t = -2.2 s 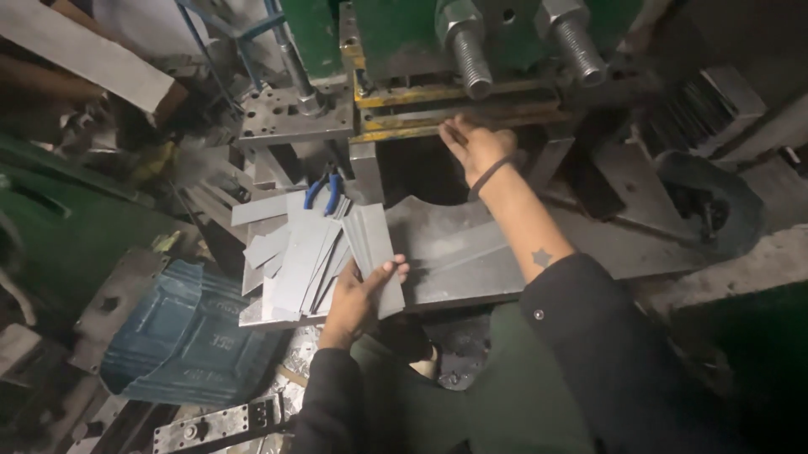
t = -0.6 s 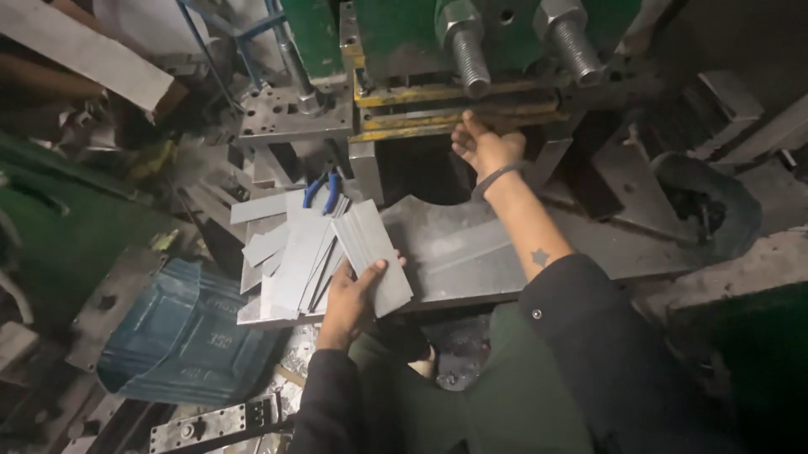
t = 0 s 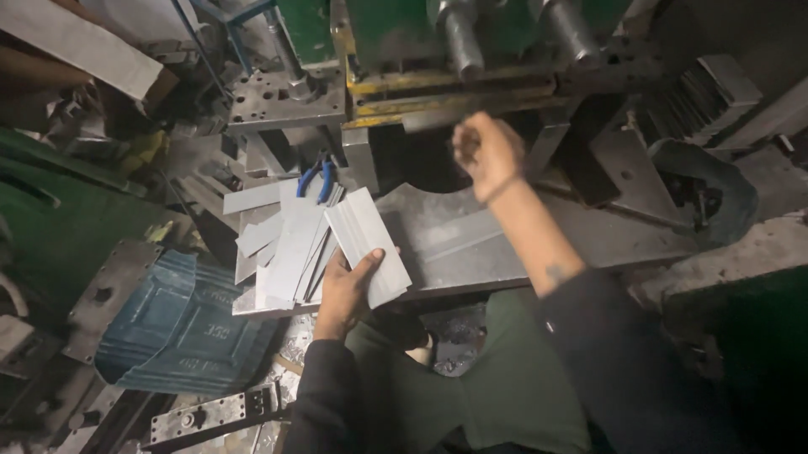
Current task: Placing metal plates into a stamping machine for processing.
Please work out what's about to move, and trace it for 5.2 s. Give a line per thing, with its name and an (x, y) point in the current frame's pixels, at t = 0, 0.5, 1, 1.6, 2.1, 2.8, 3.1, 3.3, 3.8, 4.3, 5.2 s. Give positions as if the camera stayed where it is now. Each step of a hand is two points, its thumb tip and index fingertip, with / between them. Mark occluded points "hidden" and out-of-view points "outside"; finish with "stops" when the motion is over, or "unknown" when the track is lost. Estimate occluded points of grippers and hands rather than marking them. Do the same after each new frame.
thin grey metal plate: (457, 116) (463, 235) (463, 235) (463, 235) (463, 235) (463, 235) hidden hidden hidden hidden hidden
thin grey metal plate: hidden (401, 249) (453, 101) (452, 101) (452, 99) (454, 100) (467, 240) stops
thin grey metal plate: hidden hidden hidden hidden hidden hidden (392, 244) (401, 253) (455, 106) (453, 102) (462, 124)
left hand: (383, 252)/(367, 245) (403, 265)/(384, 254) (390, 254)/(378, 248) (395, 256)/(381, 251) (374, 244)/(374, 244) (381, 251)/(377, 239) (383, 255)/(370, 252) (395, 265)/(379, 257) (381, 256)/(377, 253) (379, 256)/(375, 250) (381, 254)/(374, 244)
right hand: (466, 123)/(474, 126) (414, 244)/(413, 244) (465, 117)/(471, 114) (466, 94)/(465, 121) (464, 102)/(464, 132) (477, 111)/(471, 107) (470, 235)/(472, 248) (419, 248)/(419, 254) (463, 120)/(465, 118) (465, 106)/(467, 112) (474, 126)/(478, 132)

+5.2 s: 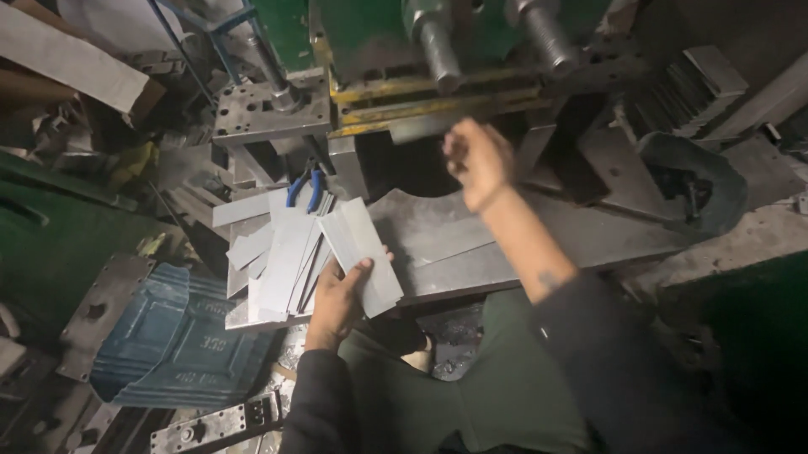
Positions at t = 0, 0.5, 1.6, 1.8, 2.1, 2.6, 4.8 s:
thin grey metal plate: (444, 125) (456, 238) (456, 238) (456, 238) (456, 238) (456, 238) hidden
thin grey metal plate: hidden (396, 256) (437, 105) (437, 104) (438, 105) hidden (463, 250)
left hand: (371, 258)/(365, 248) (392, 269)/(376, 260) (382, 260)/(371, 255) (374, 258)/(370, 254) (365, 257)/(365, 251) (371, 258)/(367, 246) (382, 266)/(373, 255)
right hand: (458, 126)/(462, 132) (405, 255)/(407, 256) (450, 102)/(451, 116) (448, 104)/(451, 127) (448, 101)/(452, 126) (456, 109)/(449, 124) unknown

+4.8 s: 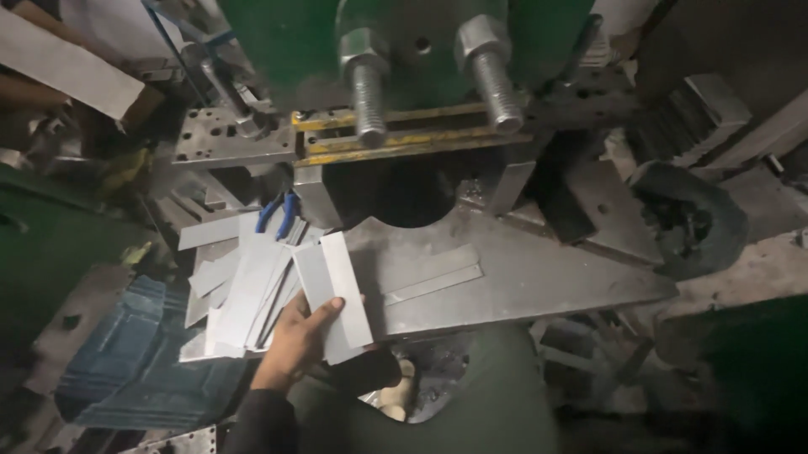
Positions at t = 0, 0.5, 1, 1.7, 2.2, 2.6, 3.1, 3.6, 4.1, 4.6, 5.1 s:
bunch of grey metal plates: (332, 296) (330, 299) (327, 305) (329, 305) (318, 311) (318, 311) (319, 306) (320, 302) (319, 306) (326, 314) (323, 314)
thin grey metal plate: (347, 290) (348, 291) (340, 301) (364, 295) (401, 143) (397, 146) (399, 142) (401, 140) (403, 148) (408, 287) (408, 287)
thin grey metal plate: hidden hidden hidden hidden hidden hidden hidden hidden (327, 305) (346, 312) (397, 149)
left hand: (335, 306)/(332, 290) (335, 307)/(323, 295) (332, 315)/(323, 293) (345, 312)/(340, 300) (329, 305)/(329, 294) (329, 306)/(328, 297) (318, 307)/(328, 288) (321, 308)/(325, 284) (326, 307)/(327, 291) (345, 319)/(337, 305) (333, 314)/(335, 297)

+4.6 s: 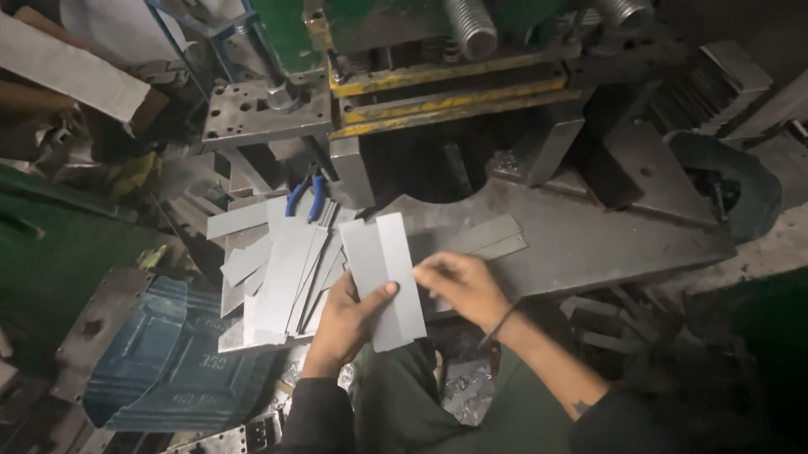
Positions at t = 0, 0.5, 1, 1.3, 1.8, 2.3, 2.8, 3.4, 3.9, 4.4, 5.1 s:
thin grey metal plate: (401, 276) (452, 97) (457, 91) (458, 93) (464, 165) (470, 242) stops
thin grey metal plate: hidden hidden hidden hidden hidden (409, 274) (452, 95) (459, 91) (464, 88) (474, 159) (489, 267)
thin grey metal plate: hidden hidden hidden hidden hidden hidden hidden hidden hidden (394, 269) (408, 279)
left hand: (399, 285)/(385, 274) (388, 280)/(385, 264) (385, 280)/(384, 267) (376, 273)/(381, 266) (371, 278)/(370, 259) (391, 285)/(382, 266) (388, 281)/(379, 264) (386, 280)/(380, 266) (373, 286)/(375, 261) (376, 278)/(368, 258) (397, 283)/(382, 276)
right hand: (416, 272)/(417, 273) (462, 106)/(463, 106) (466, 97)/(468, 101) (466, 99)/(468, 107) (471, 89)/(470, 91) (438, 260)/(433, 261) (458, 107)/(460, 110) (463, 96)/(467, 103) (463, 98)/(468, 104) (474, 106)/(477, 98) (429, 266)/(429, 268)

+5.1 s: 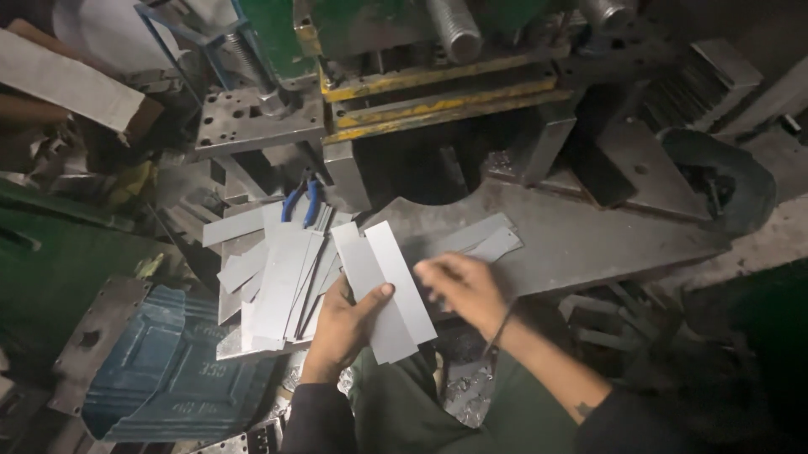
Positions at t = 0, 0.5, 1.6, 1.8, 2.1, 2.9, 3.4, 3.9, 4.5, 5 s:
thin grey metal plate: (400, 282) (444, 111) (446, 94) (446, 93) (446, 93) (446, 101) (468, 259) stops
thin grey metal plate: hidden hidden hidden hidden hidden hidden (401, 289) (444, 100) stops
left hand: (391, 286)/(376, 279) (379, 281)/(370, 268) (360, 290)/(361, 263) (362, 285)/(359, 262) (368, 285)/(363, 264) (371, 286)/(367, 264) (386, 293)/(377, 276) (379, 286)/(372, 269) (378, 287)/(373, 267) (363, 290)/(365, 262)
right hand: (423, 268)/(423, 269) (455, 117)/(464, 115) (453, 100)/(455, 105) (453, 99)/(455, 104) (451, 99)/(454, 102) (462, 107)/(465, 100) (416, 293)/(411, 288) (453, 114)/(456, 112) (454, 98)/(460, 103) (459, 111)/(465, 103)

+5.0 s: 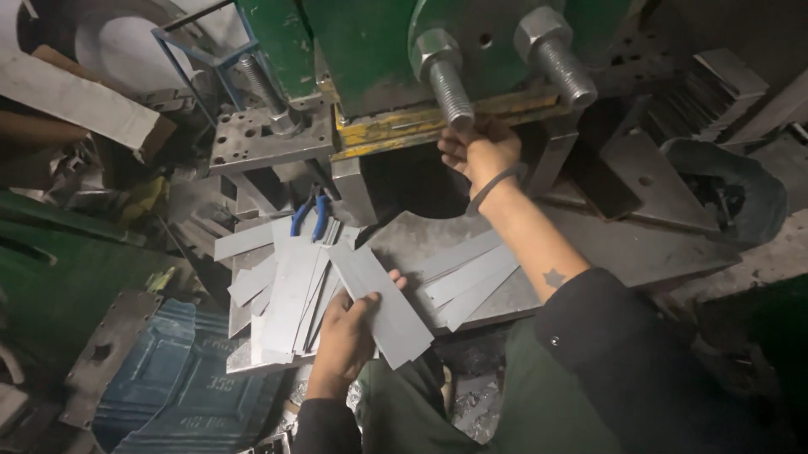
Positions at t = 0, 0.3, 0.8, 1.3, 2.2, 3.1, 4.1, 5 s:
thin grey metal plate: (450, 121) (450, 124) (466, 260) stops
thin grey metal plate: hidden (393, 293) (406, 304) (443, 122) (450, 117) (450, 117) (450, 118) (456, 129)
left hand: (370, 302)/(372, 275) (373, 296)/(370, 276) (389, 304)/(383, 287) (381, 296)/(376, 279) (373, 306)/(369, 275) stops
right hand: (462, 129)/(467, 121) (465, 140)/(471, 135) (413, 303)/(415, 299) (455, 129)/(455, 129) (459, 119)/(462, 123) (462, 118)/(468, 124) (459, 120)/(463, 125) (475, 138)/(475, 136)

